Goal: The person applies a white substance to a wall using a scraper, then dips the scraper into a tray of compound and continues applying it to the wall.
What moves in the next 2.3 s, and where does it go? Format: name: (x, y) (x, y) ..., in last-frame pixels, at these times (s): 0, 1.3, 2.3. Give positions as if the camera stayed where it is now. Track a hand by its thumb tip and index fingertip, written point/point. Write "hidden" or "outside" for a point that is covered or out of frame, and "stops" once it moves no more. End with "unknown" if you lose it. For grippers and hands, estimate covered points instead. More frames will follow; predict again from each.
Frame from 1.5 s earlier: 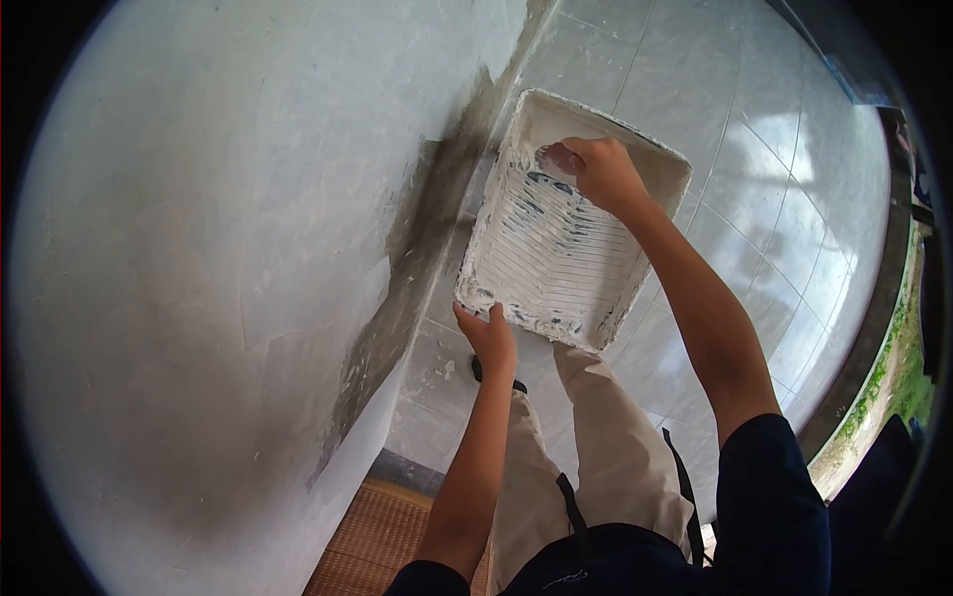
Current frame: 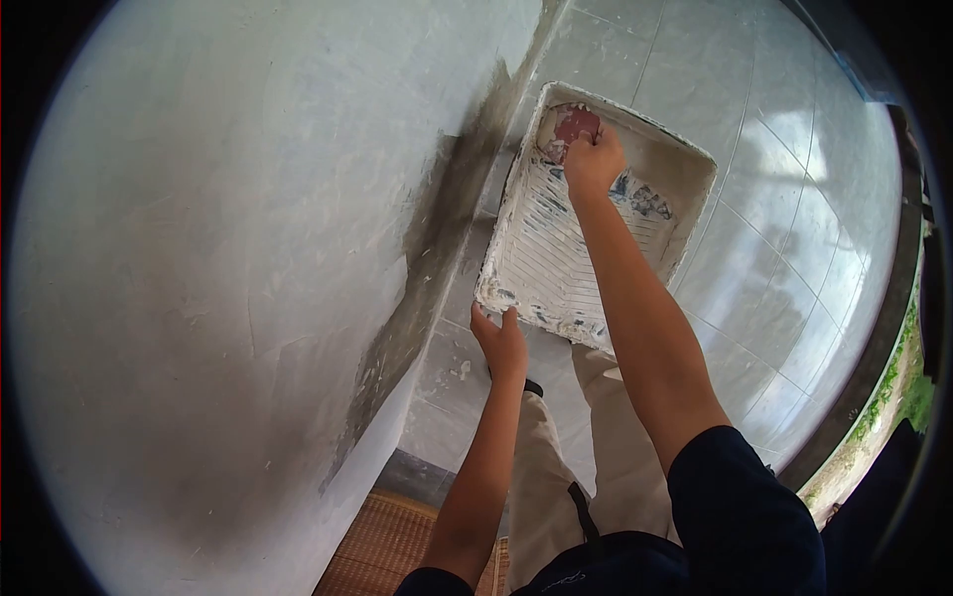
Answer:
red plastic scraper: (575, 128) (587, 249) (315, 567)
left hand: (509, 306)/(476, 300) (507, 310)/(464, 312) (328, 537)/(308, 528)
right hand: (584, 135)/(586, 127) (602, 254)/(597, 234) (334, 574)/(310, 562)

